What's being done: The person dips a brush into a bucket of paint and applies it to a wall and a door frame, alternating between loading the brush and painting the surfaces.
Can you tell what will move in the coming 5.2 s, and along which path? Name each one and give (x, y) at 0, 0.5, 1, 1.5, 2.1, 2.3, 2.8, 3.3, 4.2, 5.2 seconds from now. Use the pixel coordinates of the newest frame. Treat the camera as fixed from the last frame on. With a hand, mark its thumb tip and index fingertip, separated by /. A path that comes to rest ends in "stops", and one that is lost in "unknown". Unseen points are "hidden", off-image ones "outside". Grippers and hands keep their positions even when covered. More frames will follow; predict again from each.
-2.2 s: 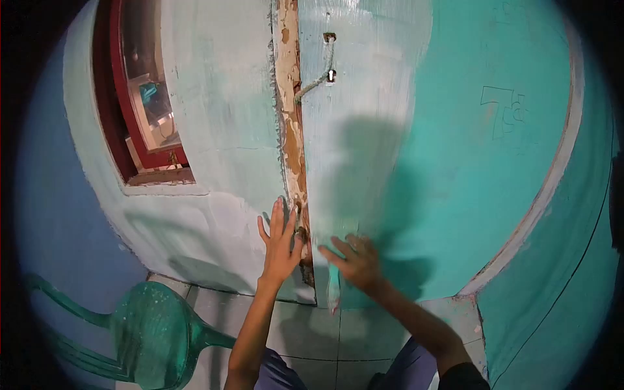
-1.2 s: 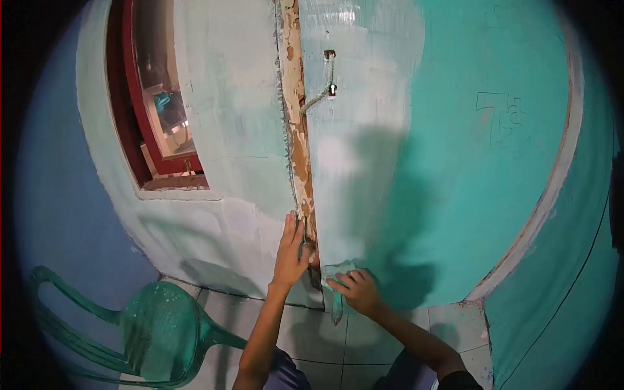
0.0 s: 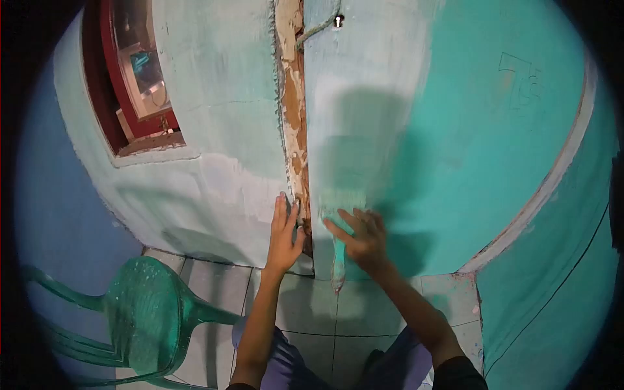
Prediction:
green-handled paintbrush: (339, 239) (333, 273) (327, 289) (323, 289) (329, 294) (331, 285) (331, 255) (350, 139) hidden hidden
right hand: (346, 229)/(328, 221) (335, 265)/(322, 262) (334, 287)/(321, 279) (329, 288)/(318, 283) (335, 294)/(324, 288) (335, 284)/(326, 276) (337, 251)/(324, 243) (362, 140)/(339, 108) unknown

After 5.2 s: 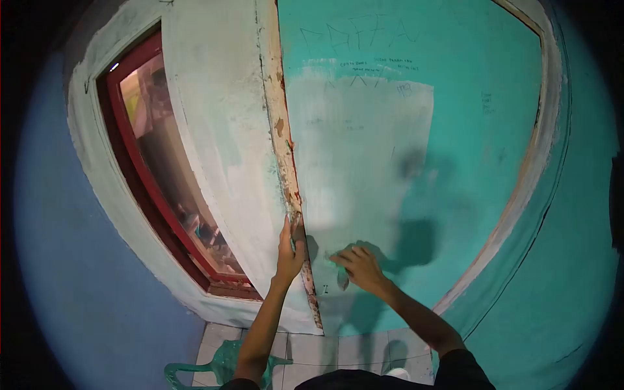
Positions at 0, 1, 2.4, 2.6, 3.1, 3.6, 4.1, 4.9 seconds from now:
green-handled paintbrush: (342, 265) (380, 237) (417, 378) (433, 389) (416, 389) (401, 384) (402, 379) (400, 372)
left hand: (300, 236)/(286, 214) (334, 269)/(327, 246) outside/(387, 380) outside outside/(398, 385) outside/(391, 375) (394, 389)/(393, 373) (396, 379)/(392, 363)
right hand: (350, 263)/(331, 251) (387, 233)/(371, 221) (420, 376)/(414, 369) outside/(430, 381) outside/(414, 386) (401, 386)/(401, 381) (401, 382)/(401, 376) (401, 375)/(400, 370)

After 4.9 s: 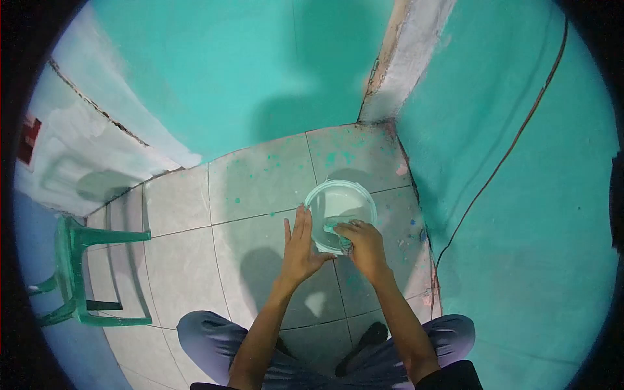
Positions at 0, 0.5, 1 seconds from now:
green-handled paintbrush: (340, 234) (339, 222) (341, 220)
small white paint bucket: (340, 216) (341, 203) (340, 203)
right hand: (346, 243)/(337, 226) (346, 230)/(338, 214) (346, 234)/(337, 214)

